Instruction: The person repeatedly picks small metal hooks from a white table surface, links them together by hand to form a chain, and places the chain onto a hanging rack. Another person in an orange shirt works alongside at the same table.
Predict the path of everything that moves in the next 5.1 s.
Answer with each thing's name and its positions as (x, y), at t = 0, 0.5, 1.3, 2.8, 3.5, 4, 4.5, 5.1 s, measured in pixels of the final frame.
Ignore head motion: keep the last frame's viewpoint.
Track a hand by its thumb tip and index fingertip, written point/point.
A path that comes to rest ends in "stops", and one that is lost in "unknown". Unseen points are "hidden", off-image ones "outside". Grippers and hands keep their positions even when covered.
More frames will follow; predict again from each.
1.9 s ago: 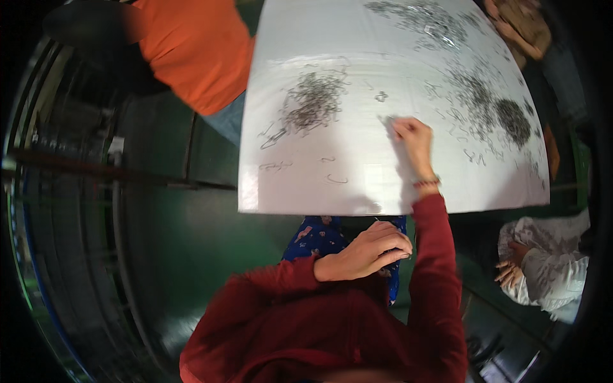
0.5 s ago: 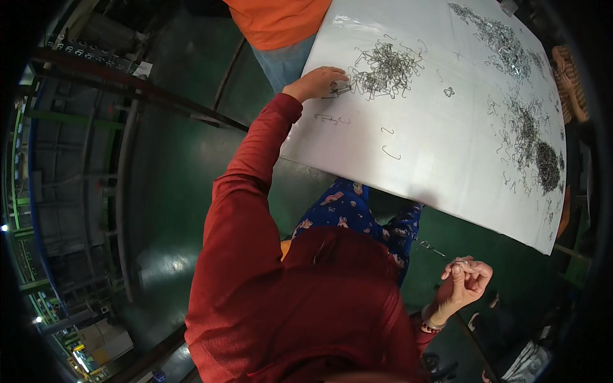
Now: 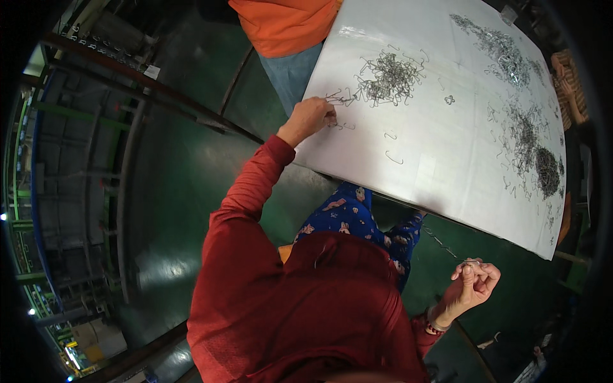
chain of linked metal hooks: (444, 246) (447, 251) (447, 255) (450, 257) stops
left hand: (332, 119)/(331, 116) (333, 110)/(333, 108) (338, 79)/(337, 80) (343, 86)/(343, 83) (353, 90)/(354, 88) (360, 88)/(358, 86) (359, 88)/(360, 85) (346, 86)/(346, 85)
right hand: (466, 268)/(482, 265) (469, 270)/(484, 268) (474, 275)/(489, 274) (479, 282)/(494, 284) (477, 282)/(492, 283) stops

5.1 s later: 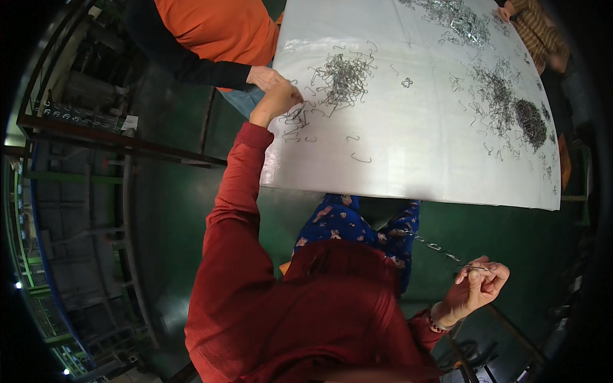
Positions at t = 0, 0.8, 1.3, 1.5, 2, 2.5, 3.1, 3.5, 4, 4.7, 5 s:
chain of linked metal hooks: (441, 250) (444, 247) (446, 249) (444, 249) (447, 250) (439, 229) (443, 240) (435, 239) (435, 236) (443, 216) (432, 219)
small silver metal clip: (407, 84) (407, 84) (407, 84) (407, 84) (407, 84) (407, 84) (407, 84) (406, 85) (439, 137) (458, 216) (459, 225)
tangled clump of dark wire hooks: (335, 97) (337, 116) (333, 113) stops
left hand: (301, 100)/(300, 99) (323, 106)/(323, 102) (341, 85)/(342, 84) (340, 87)/(340, 87) (344, 85)/(345, 84) (435, 229)/(440, 224) (441, 237)/(446, 232) (432, 239)/(436, 234) (433, 235)/(435, 230) (438, 220)/(445, 209) (364, 110)/(365, 106)
right hand: (472, 270)/(489, 268) (469, 265)/(487, 261) (471, 269)/(487, 264) (471, 270)/(488, 266) (462, 259)/(479, 256) (442, 234)/(454, 233) (457, 233)/(466, 222) (408, 88)/(410, 80) (444, 137)/(442, 132) (457, 224)/(469, 224) (457, 232)/(470, 233)

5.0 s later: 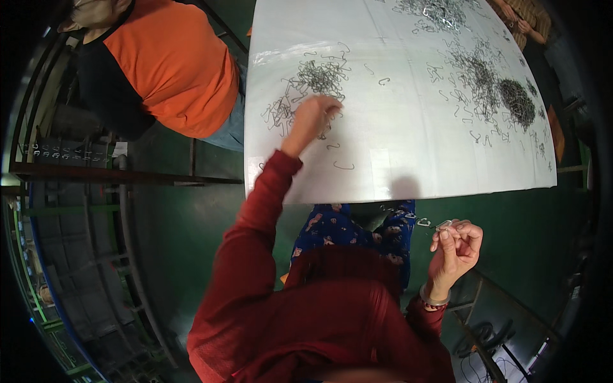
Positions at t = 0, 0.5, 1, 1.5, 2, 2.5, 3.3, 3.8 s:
chain of linked metal hooks: (418, 220) (420, 232) (414, 228) (428, 233) (430, 230) (441, 228) (430, 229) (419, 221)
small silver metal clip: (384, 81) (384, 81) (384, 81) (384, 81) (384, 81) (384, 81) (384, 81) (407, 104)
thin wire S-hook: (333, 146) (333, 146) (333, 146) (333, 146) (354, 139) (444, 231) hidden hidden
left hand: (341, 116)/(342, 112) (331, 102)/(332, 100) (295, 116)/(297, 114) (309, 146)/(310, 139) (349, 146)/(352, 142) (436, 231)/(439, 226) (425, 234)/(428, 226) (419, 227)/(421, 221)
right hand: (444, 230)/(458, 230) (447, 237)/(461, 234) (447, 236)/(462, 229) (461, 244)/(476, 236) (455, 239)/(470, 233) (442, 233)/(455, 233) (407, 88)/(401, 78) (411, 107)/(412, 105)

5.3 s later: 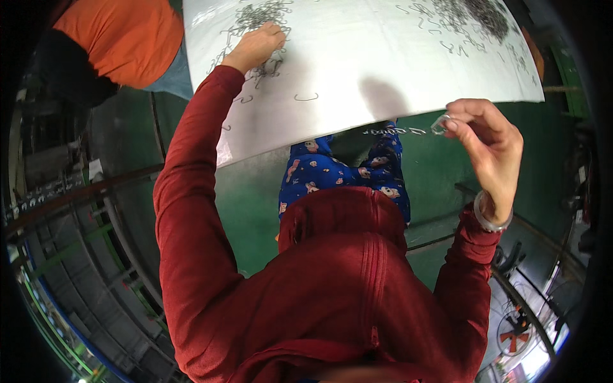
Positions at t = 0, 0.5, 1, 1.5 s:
chain of linked metal hooks: (410, 130) (415, 141) (432, 140) (411, 158)
left hand: (278, 43)/(279, 42) (403, 112)/(406, 103) (431, 133)/(435, 130) (409, 158)/(413, 152)
right hand: (450, 122)/(448, 109) (432, 131)/(431, 125) (440, 139)/(443, 128) (382, 38)/(375, 16)

